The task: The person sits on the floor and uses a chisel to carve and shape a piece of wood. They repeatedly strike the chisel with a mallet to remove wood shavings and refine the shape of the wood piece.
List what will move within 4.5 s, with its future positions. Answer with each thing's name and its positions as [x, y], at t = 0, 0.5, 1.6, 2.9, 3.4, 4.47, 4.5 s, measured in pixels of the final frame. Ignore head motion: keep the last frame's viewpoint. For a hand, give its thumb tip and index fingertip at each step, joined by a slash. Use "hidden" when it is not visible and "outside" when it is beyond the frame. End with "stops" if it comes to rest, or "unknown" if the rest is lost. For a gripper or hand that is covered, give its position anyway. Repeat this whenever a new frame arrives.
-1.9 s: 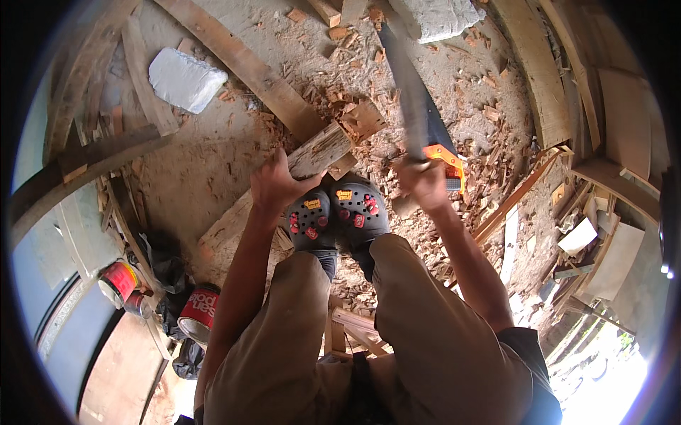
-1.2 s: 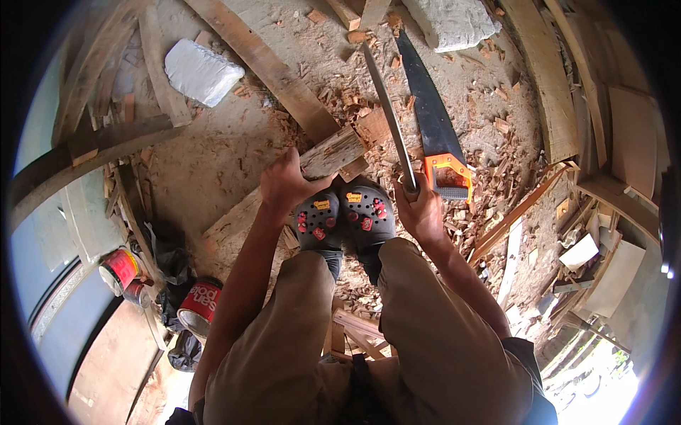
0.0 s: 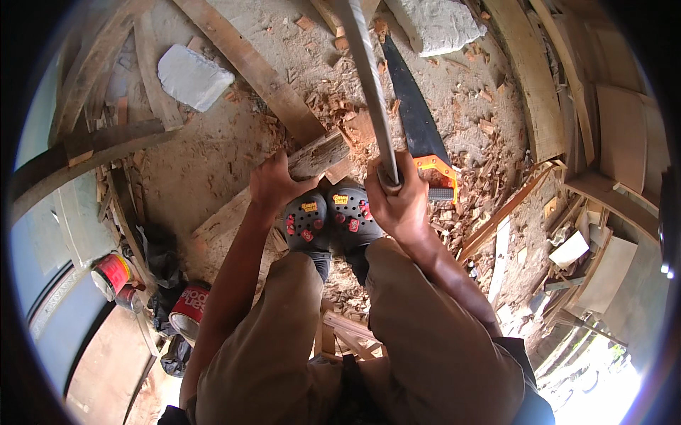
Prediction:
machete with wooden handle: [370, 85] [406, 86] [378, 141] [351, 134] [352, 135] [373, 74] [371, 74]
left hand: [316, 177]/[286, 162] [316, 177]/[287, 158] [315, 173]/[287, 152] stops
right hand: [371, 181]/[380, 170] [381, 179]/[388, 168] [385, 176]/[393, 166] [367, 184]/[378, 185] [371, 195]/[379, 193] [359, 132]/[367, 134] [358, 132]/[366, 134]

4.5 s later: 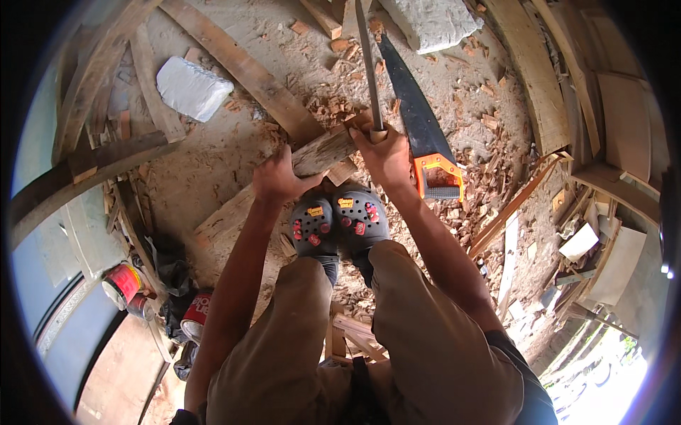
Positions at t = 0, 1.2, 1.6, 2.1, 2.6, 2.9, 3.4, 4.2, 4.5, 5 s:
machete with wooden handle: [369, 72] [371, 122] [363, 133] [377, 121] [372, 120] [337, 121] [341, 89] [396, 112] [352, 106] [373, 151]
left hand: [320, 174]/[290, 149] [318, 170]/[290, 154] [319, 169]/[291, 154] [321, 171]/[290, 149] [319, 169]/[291, 152] [321, 174]/[291, 165] stops
right hand: [359, 131]/[368, 132] [382, 154]/[378, 169] [386, 165]/[375, 182] [388, 161]/[391, 167] [384, 174]/[387, 170] [375, 165]/[375, 152] [374, 156]/[378, 158] [395, 147]/[401, 150] [378, 146]/[384, 154] [400, 194]/[408, 197]

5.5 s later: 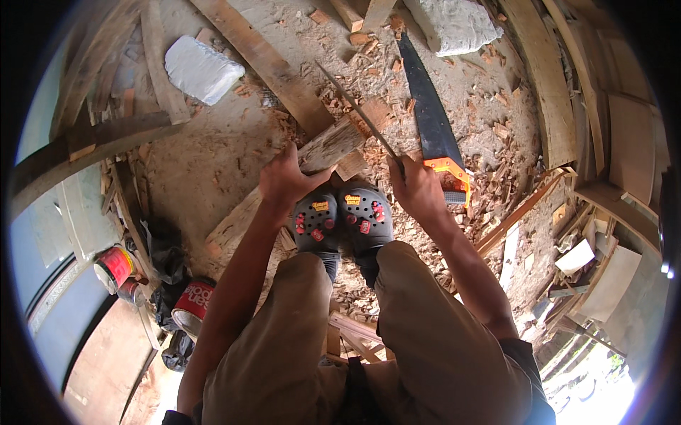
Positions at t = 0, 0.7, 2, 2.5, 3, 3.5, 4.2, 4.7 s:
machete with wooden handle: [367, 121] [376, 142] [312, 147] [310, 134] [324, 135] [326, 139] [307, 140] [329, 140]
weathered wooden plank with notched ends: [293, 176] [293, 172] [177, 217] [162, 214] [181, 228] [184, 228] [188, 225] [194, 223]
left hand: [328, 169]/[299, 157] [325, 168]/[298, 149] [119, 254]/[123, 233] [110, 279]/[107, 248] [163, 288]/[133, 252] [153, 296]/[129, 265] [176, 303]/[137, 237] [178, 298]/[135, 235]
right hand: [396, 163]/[400, 167] [388, 180]/[394, 174] [353, 193]/[349, 166] [347, 185]/[353, 158] [348, 174]/[357, 147] [353, 185]/[365, 151] [355, 193]/[368, 186] [362, 188]/[374, 182]

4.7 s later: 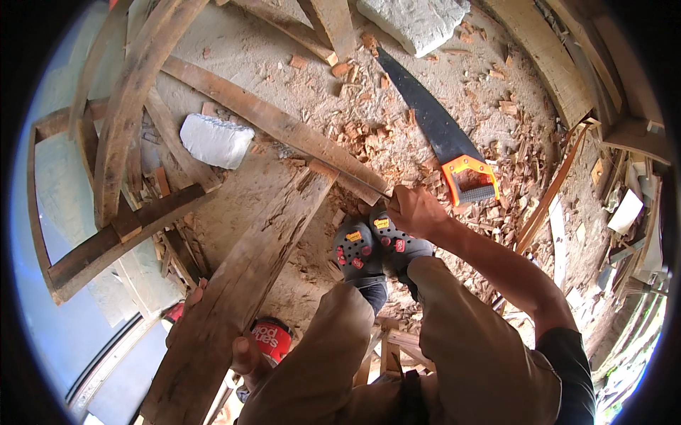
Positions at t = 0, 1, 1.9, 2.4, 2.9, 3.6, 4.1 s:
machete with wooden handle: [346, 174] [343, 175] [328, 168] [339, 162] [338, 180] [359, 176] [369, 169]
weathered wooden plank with notched ends: [238, 276] [232, 290] [234, 285] [237, 281] [240, 278] [244, 277] [231, 272]
left hand: [232, 337]/[191, 292] [267, 341]/[224, 273] [238, 339]/[192, 284] [247, 342]/[194, 286] [225, 344]/[204, 286] [230, 342]/[196, 291] [217, 318]/[195, 264]
right hand: [389, 209]/[399, 201] [383, 208]/[394, 197] [374, 208]/[381, 201] [381, 206]/[391, 201] [388, 216]/[393, 209] [405, 216]/[413, 213] [406, 213]/[420, 213]

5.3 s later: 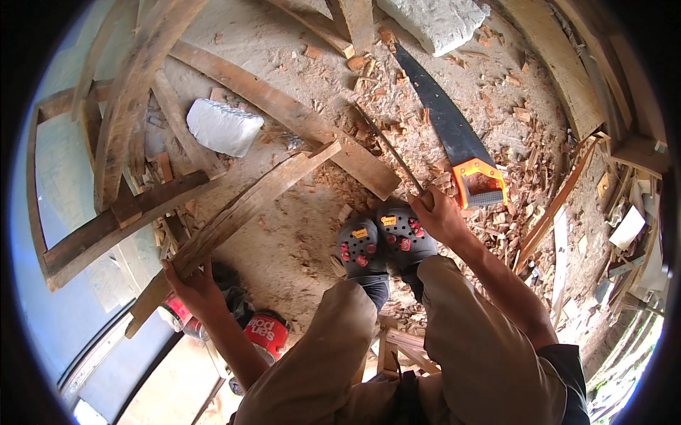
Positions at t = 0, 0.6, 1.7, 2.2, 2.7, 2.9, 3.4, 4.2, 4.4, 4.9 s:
machete with wooden handle: [393, 152] [352, 165] [341, 161] [334, 172] [380, 139] [373, 140] [363, 149] [325, 157] [352, 156] [348, 162]
weathered wooden plank with notched ends: [232, 218] [232, 230] [234, 247] [237, 248] [256, 228] [279, 209] [316, 191] [316, 198] stops
left hand: [162, 266]/[169, 250] [174, 279]/[176, 256] [184, 299]/[180, 267] [187, 301]/[180, 269] [206, 280]/[204, 260] [237, 266]/[235, 248] [293, 236]/[305, 238] [334, 199]/[307, 186] stops
right hand: [412, 199]/[427, 203] [368, 185]/[365, 204] [360, 190]/[360, 200] [355, 208]/[360, 210] [390, 182]/[399, 190] [397, 195]/[405, 194] [402, 188]/[407, 175] [389, 190]/[396, 181] [396, 190]/[403, 181] [404, 197]/[413, 190]

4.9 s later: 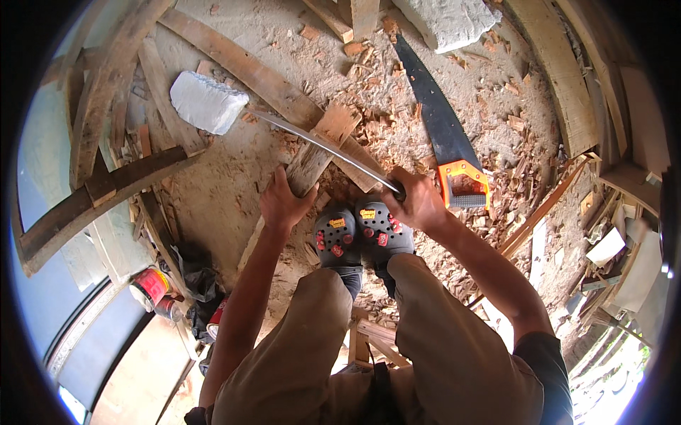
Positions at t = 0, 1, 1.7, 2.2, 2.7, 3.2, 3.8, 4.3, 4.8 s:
machete with wooden handle: [332, 149] [381, 133] [391, 136] [416, 101] [365, 92] [343, 92] [342, 135] [331, 151] [350, 158]
weathered wooden plank with notched ends: [296, 183] [296, 185] [297, 186] [294, 189] [294, 193] [289, 194] [216, 226] [237, 255] [247, 256]
left hand: [313, 187]/[286, 172] [313, 189]/[287, 173] [314, 188]/[286, 172] [312, 186]/[284, 169] [258, 225]/[292, 225] [256, 225]/[269, 221] [193, 267]/[172, 234] [255, 300]/[183, 251] [248, 298]/[228, 260]
right hand: [385, 191]/[396, 184] [398, 188]/[408, 197] [402, 196]/[408, 204] [399, 145]/[410, 162] [374, 145]/[382, 128] [372, 148]/[372, 121] [369, 193]/[377, 179] [375, 210]/[385, 209] [385, 210]/[392, 209]

